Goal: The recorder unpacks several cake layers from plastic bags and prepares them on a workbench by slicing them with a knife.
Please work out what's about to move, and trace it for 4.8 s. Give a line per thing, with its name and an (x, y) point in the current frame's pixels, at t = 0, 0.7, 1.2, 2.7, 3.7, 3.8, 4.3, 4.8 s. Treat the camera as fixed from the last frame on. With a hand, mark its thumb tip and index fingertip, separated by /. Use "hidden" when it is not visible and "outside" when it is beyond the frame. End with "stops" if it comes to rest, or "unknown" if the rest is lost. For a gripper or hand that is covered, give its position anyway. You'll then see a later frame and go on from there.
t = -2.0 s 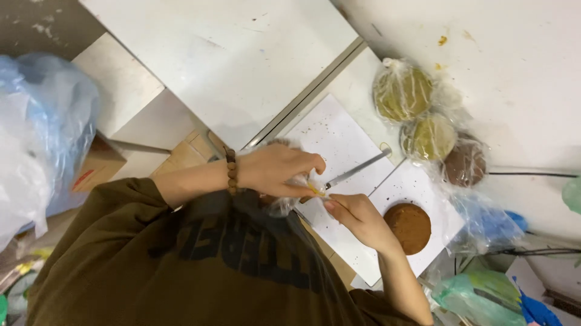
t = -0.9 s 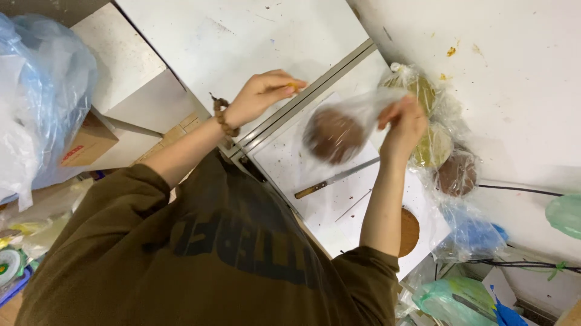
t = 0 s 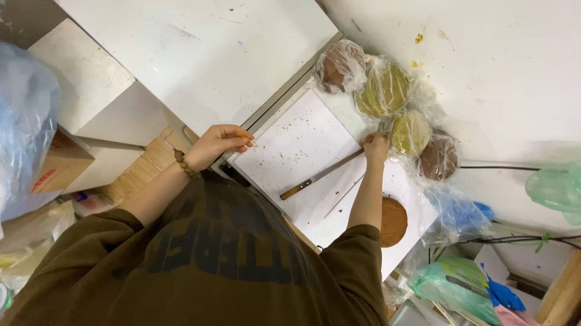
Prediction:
yellow rubber band: (251, 143) (233, 136) (168, 221) hidden hidden hidden hidden hidden
thin yellowish rubber band: (368, 141) (279, 129) hidden hidden hidden hidden hidden hidden
left hand: (246, 139)/(252, 138) (242, 143)/(239, 140) (185, 228)/(188, 219) outside outside outside outside outside
right hand: (362, 140)/(369, 137) (283, 128)/(285, 118) (174, 235)/(163, 217) outside outside outside outside (102, 306)/(92, 302)

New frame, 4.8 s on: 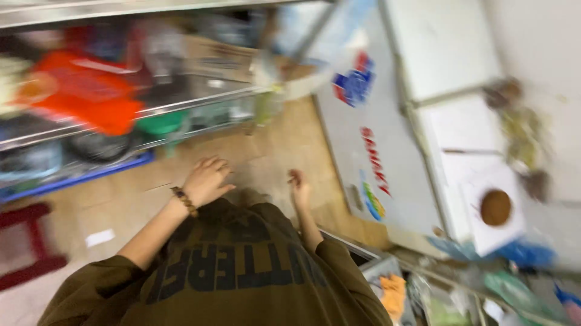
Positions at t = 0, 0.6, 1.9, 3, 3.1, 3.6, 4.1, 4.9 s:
white cake board with dark crumbs: (492, 204) (492, 204) (502, 205) (533, 167) (539, 137) (506, 98) (512, 105) (516, 103)
white cake board with pale crumbs: (461, 131) (461, 131) (492, 127) (537, 218) (521, 209) (528, 172) (497, 187) outside
crumbly brown round cake: (495, 207) (495, 207) (495, 207) (477, 186) (478, 155) (463, 110) (474, 117) (513, 103)
left hand: (231, 188)/(230, 173) (329, 180)/(336, 167) (476, 93)/(480, 83) (483, 126)/(475, 137) (476, 106)/(465, 111) (450, 74)/(450, 68) (463, 83)/(456, 77) (481, 100)/(481, 83)
right hand: (293, 179)/(290, 172) (367, 196)/(365, 193) (474, 259)/(467, 252) (494, 224)/(487, 218) (489, 198)/(480, 191) (484, 196)/(475, 194) (471, 234)/(467, 242) (486, 126)/(481, 134)

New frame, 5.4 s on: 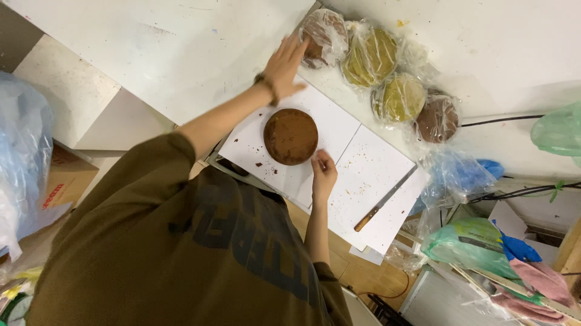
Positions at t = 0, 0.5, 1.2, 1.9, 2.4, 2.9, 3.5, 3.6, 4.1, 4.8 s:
light brown round cake layer: hidden hidden hidden hidden (307, 90) (297, 86) (345, 74) (344, 83) (318, 89) (239, 114)
dark chocolate round cake layer: (323, 38) (318, 50) (309, 69) (312, 94) (308, 92) (297, 89) (346, 79) (344, 87) (316, 94) (239, 118)
clear plastic bag: (325, 38) (318, 49) (307, 67) (308, 89) (290, 95) (286, 88) (314, 73) (318, 78) (299, 89) (332, 17)
right hand: (314, 156)/(319, 151) (359, 88)/(370, 77) (347, 49)/(347, 49) (282, 89)/(278, 83) (335, 70)/(324, 79) (328, 56)/(322, 61) outside outside (365, 57)/(361, 24) (370, 80)/(376, 80)

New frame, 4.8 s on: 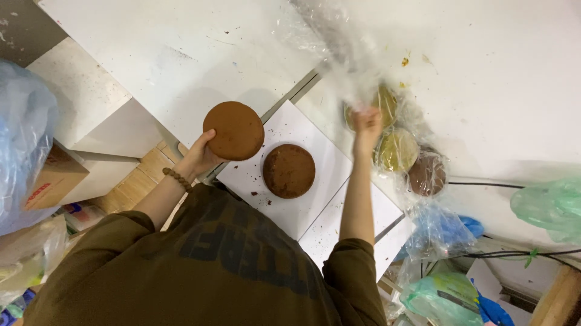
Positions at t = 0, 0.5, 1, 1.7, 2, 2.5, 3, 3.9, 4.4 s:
light brown round cake layer: (233, 130) (291, 148) (310, 145) (307, 138) (301, 148) (300, 148) (303, 138) (288, 165) (288, 165)
dark chocolate round cake layer: (233, 134) (285, 157) (295, 155) (293, 152) (293, 161) (300, 158) (326, 185) (366, 160) (413, 160)
clear plastic bag: (331, 50) (299, 75) (299, 75) (299, 75) (299, 75) (299, 75) (299, 75) (299, 75) (314, 77)
left hand: (215, 130)/(227, 125) (276, 141)/(271, 134) (297, 174)/(306, 129) (293, 149)/(294, 115) (290, 155)/(287, 132) (294, 140)/(297, 136) (290, 155)/(292, 129) (280, 44)/(262, 38) (343, 53)/(338, 52)
right hand: (361, 109)/(367, 109) (331, 147)/(335, 137) (329, 176)/(334, 169) (295, 168)/(309, 153) (301, 163)/(310, 154) (312, 156)/(316, 148) (338, 188)/(345, 181) (383, 172)/(381, 162) (427, 182)/(432, 164)

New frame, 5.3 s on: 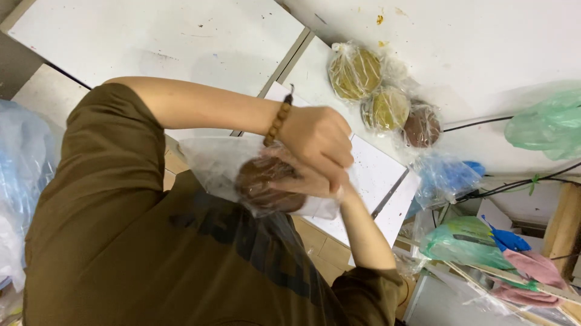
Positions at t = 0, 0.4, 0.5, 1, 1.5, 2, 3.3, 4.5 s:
dark chocolate round cake layer: (270, 185) (285, 134) (270, 145) (235, 171) (266, 174) (312, 104) (373, 44) (373, 44)
clear plastic bag: (259, 177) (282, 152) (320, 121) (253, 154) (263, 170) (303, 104) (370, 44) (370, 44)
small green cake layers in clear bag: (385, 109) (385, 109) (385, 109) (385, 109) (385, 109) (385, 109) (391, 122) (339, 195)
left hand: (332, 193)/(335, 175) (319, 153)/(304, 140) (324, 142)/(304, 130) (359, 110)/(349, 100) (268, 167)/(310, 137) (295, 129)/(294, 102) (321, 130)/(327, 106) (408, 190)/(395, 182)
right hand: (283, 183)/(283, 150) (355, 193)/(352, 166) (373, 187)/(398, 135) (257, 155)/(253, 128) (290, 151)/(289, 138) (329, 124)/(319, 120) (422, 116)/(414, 131) (358, 189)/(360, 180)

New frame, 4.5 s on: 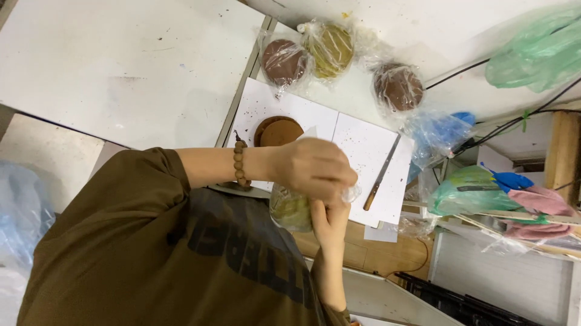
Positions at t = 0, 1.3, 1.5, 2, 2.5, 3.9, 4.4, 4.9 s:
small green cake layers in clear bag: (294, 206) (206, 91) (210, 95) (198, 83) (196, 87) (210, 102) (221, 109) (214, 106)
left hand: (350, 193)/(336, 187) (249, 27)/(241, 32) (249, 31)/(240, 35) (186, 9)/(185, 18) (211, 39)/(205, 45) (199, 109)/(186, 97) (229, 108)/(215, 98) (226, 101)/(219, 88)
right hand: (317, 196)/(319, 186) (246, 59)/(238, 55) (236, 70)/(237, 64) (320, 71)/(321, 66) (323, 75)/(323, 66) (228, 116)/(233, 108) (248, 98)/(245, 88) (231, 97)/(234, 85)

